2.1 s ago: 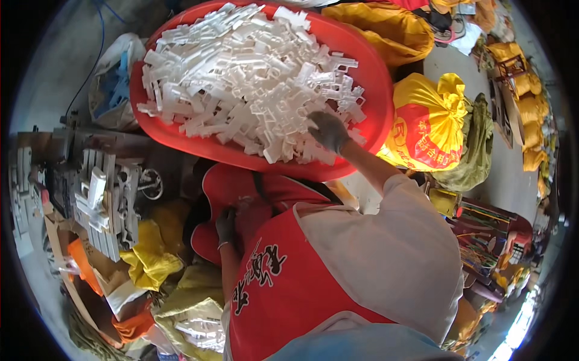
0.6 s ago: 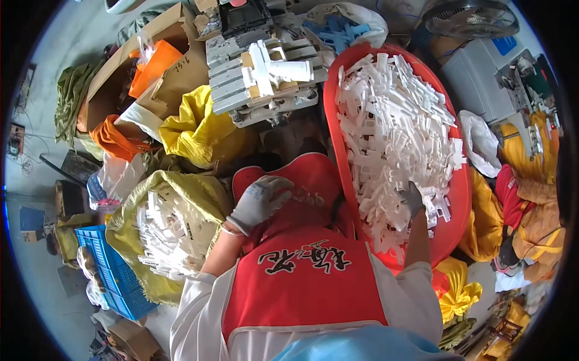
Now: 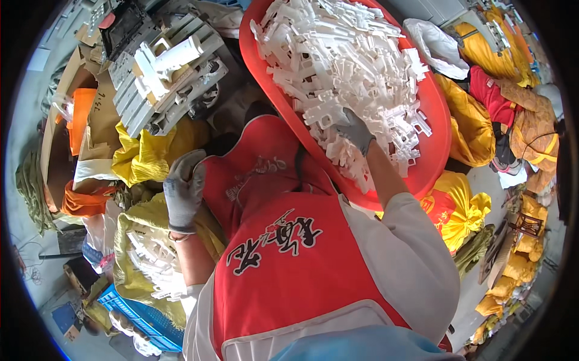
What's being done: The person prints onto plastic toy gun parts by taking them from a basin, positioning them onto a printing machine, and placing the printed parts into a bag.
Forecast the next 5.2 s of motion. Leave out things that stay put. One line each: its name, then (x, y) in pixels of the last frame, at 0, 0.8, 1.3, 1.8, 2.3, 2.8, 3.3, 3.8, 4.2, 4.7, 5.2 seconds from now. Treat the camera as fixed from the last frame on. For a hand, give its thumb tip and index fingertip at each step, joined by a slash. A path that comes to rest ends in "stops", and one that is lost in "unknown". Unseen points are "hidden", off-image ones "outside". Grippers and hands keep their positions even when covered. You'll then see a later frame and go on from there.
white plastic toy gun part: (163, 63) (163, 63) (163, 63) (163, 63) (163, 63) (163, 63) (163, 63) (164, 62) (119, 153) (136, 211) hidden
white plastic toy gun part: (327, 112) (315, 93) (319, 89) (311, 86) (315, 86) (306, 84) (308, 84) (306, 45) (157, 60) (156, 66) (159, 69)
left hand: (202, 165)/(201, 154) (136, 118)/(133, 108) (139, 113)/(137, 103) (140, 115)/(137, 104) (134, 119)/(133, 108) (124, 127)/(125, 118) (133, 111)/(130, 103) (150, 91)/(142, 77) (128, 180)/(115, 175) (154, 235)/(139, 232) (143, 291)/(138, 289)
right hand: (334, 125)/(339, 108) (343, 98)/(330, 90) (341, 104)/(332, 94) (334, 101)/(326, 91) (337, 100)/(326, 91) (330, 97)/(319, 86) (332, 97)/(321, 87) (327, 67)/(315, 56) (206, 46)/(182, 34) (201, 41)/(172, 44) (285, 36)/(276, 23)

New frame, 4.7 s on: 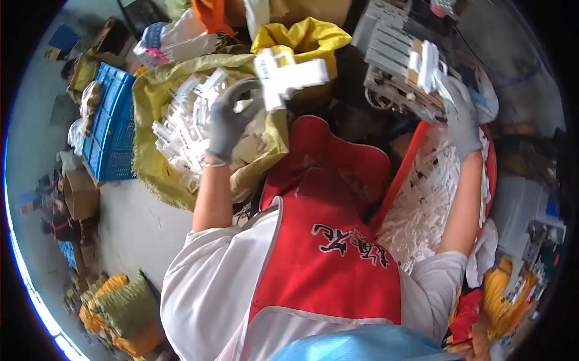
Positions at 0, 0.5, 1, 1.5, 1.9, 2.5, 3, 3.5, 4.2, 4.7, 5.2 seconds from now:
white plastic toy gun part: (432, 72) (435, 78) (435, 78) (435, 78) (435, 78) (435, 78) (435, 78) (435, 78) (429, 65) (260, 61) hidden
white plastic toy gun part: hidden hidden hidden (389, 184) (400, 170) (421, 177) (434, 168) (459, 161) (479, 118) (435, 79) (435, 79)
left hand: (255, 103)/(250, 85) (163, 111)/(160, 104) (261, 78)/(265, 69) (376, 175)/(378, 150) (392, 149)/(394, 148) (405, 158)/(414, 168) (369, 148)/(378, 160) (264, 84)/(271, 69) (395, 57)/(399, 43) (226, 81)/(224, 70) (193, 76)/(196, 65)
right hand: (450, 99)/(445, 77) (459, 153)/(464, 141) (407, 197)/(414, 186) (397, 177)/(397, 170) (404, 190)/(397, 169) (397, 194)/(415, 177) (423, 195)/(425, 175) (460, 193)/(454, 168) (469, 144)/(479, 131) (452, 109)/(459, 91) (422, 231)/(426, 223)

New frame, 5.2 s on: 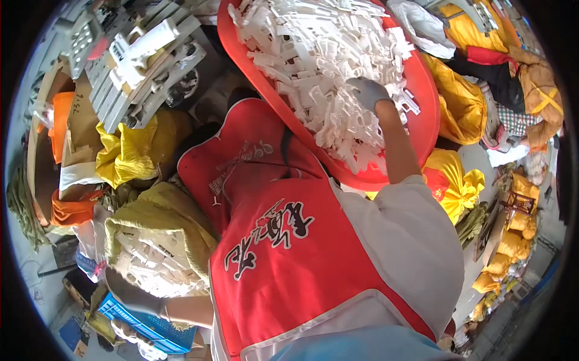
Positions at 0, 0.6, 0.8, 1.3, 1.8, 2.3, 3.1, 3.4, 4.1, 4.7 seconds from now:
white plastic toy gun part: (138, 52) (138, 52) (138, 52) (138, 52) (135, 53) (88, 170) hidden hidden hidden hidden
white plastic toy gun part: hidden hidden hidden hidden (329, 46) (141, 54) (142, 50) (142, 50) (142, 50) (132, 52)
white plastic toy gun part: hidden hidden hidden hidden hidden hidden hidden hidden (315, 75) (269, 10)
left hand: (115, 268)/(108, 262) (118, 215)/(114, 206) (116, 202)/(113, 192) (107, 151)/(101, 143) (127, 80)/(117, 67) (100, 199)/(86, 194) (105, 232)/(96, 223) (112, 200)/(107, 189) (108, 156)/(102, 147) (118, 84)/(108, 73)
right hand: (353, 88)/(349, 78) (354, 121)/(359, 104) (369, 100)/(375, 86) (378, 102)/(372, 87) (345, 63)/(344, 46) (172, 40)/(160, 32) (339, 100)/(341, 88) (310, 93)/(311, 77) (337, 88)/(333, 75) (298, 26)/(291, 10)

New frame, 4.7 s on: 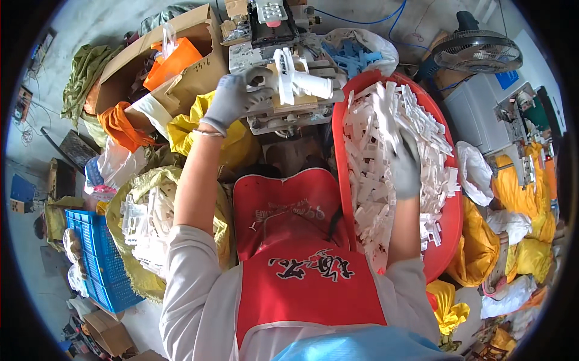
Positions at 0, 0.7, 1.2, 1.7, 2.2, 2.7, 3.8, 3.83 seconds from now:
white plastic toy gun part: (297, 81) (140, 188) hidden hidden hidden hidden hidden hidden
white plastic toy gun part: (387, 122) (300, 85) (300, 85) (300, 85) (300, 85) (300, 85) (125, 203) (123, 201)
white plastic toy gun part: hidden hidden hidden hidden hidden (396, 178) (288, 78) (288, 78)
left hand: (270, 91)/(266, 75) (129, 213)/(125, 204) (139, 184)/(136, 174) (169, 164)/(170, 154) (196, 148)/(198, 139) (251, 104)/(249, 92) (119, 215)/(115, 207) (116, 218)/(112, 209)
right hand: (396, 143)/(397, 128) (363, 115)/(358, 100) (381, 222)/(384, 208) (391, 213)/(392, 203) (389, 215)/(388, 211) (398, 195)/(399, 186) (370, 127)/(368, 111) (377, 135)/(376, 122)

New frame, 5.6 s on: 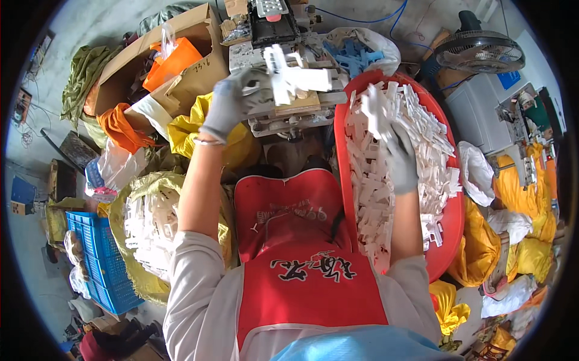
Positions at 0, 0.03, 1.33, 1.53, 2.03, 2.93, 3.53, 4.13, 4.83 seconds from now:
white plastic toy gun part: (376, 113) (366, 104) (304, 86) stops
left hand: (267, 96)/(265, 82) (260, 94)/(256, 81) (186, 128)/(188, 117) (261, 107)/(265, 98) (306, 143)/(305, 133) unknown
right hand: (391, 144)/(391, 129) (384, 134)/(383, 117) (362, 226)/(366, 222) (365, 297)/(371, 295) (369, 326)/(361, 341) (368, 324)/(362, 342) (370, 325)/(362, 344) (371, 325)/(362, 344) (351, 299)/(354, 295)

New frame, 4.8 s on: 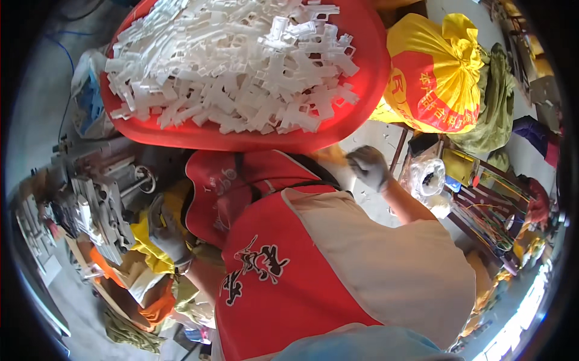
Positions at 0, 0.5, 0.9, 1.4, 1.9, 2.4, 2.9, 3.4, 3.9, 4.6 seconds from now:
white plastic toy gun part: (83, 215) (83, 215) (83, 215) (83, 215) (83, 215) (83, 215) (84, 228) (171, 330) hidden hidden
white plastic toy gun part: hidden hidden (261, 74) (260, 78) (232, 75) (198, 74) (158, 76) (102, 189) (101, 193) (100, 198)
left hand: (163, 206)/(160, 199) (178, 220)/(176, 214) (177, 212)/(174, 206) (189, 219)/(185, 213) (185, 218)/(179, 213) (133, 250)/(125, 249) (100, 240)/(90, 241) (194, 330)/(188, 332) (230, 348)/(223, 350) (175, 317)/(171, 313)
right hand: (354, 160)/(351, 153) (315, 90)/(307, 65) (263, 77)/(268, 69) (256, 66)/(241, 56) (256, 100)/(255, 74) (258, 96)/(255, 73) (163, 98)/(152, 83) (96, 190)/(86, 210) (141, 95)/(129, 94) (222, 97)/(226, 83)

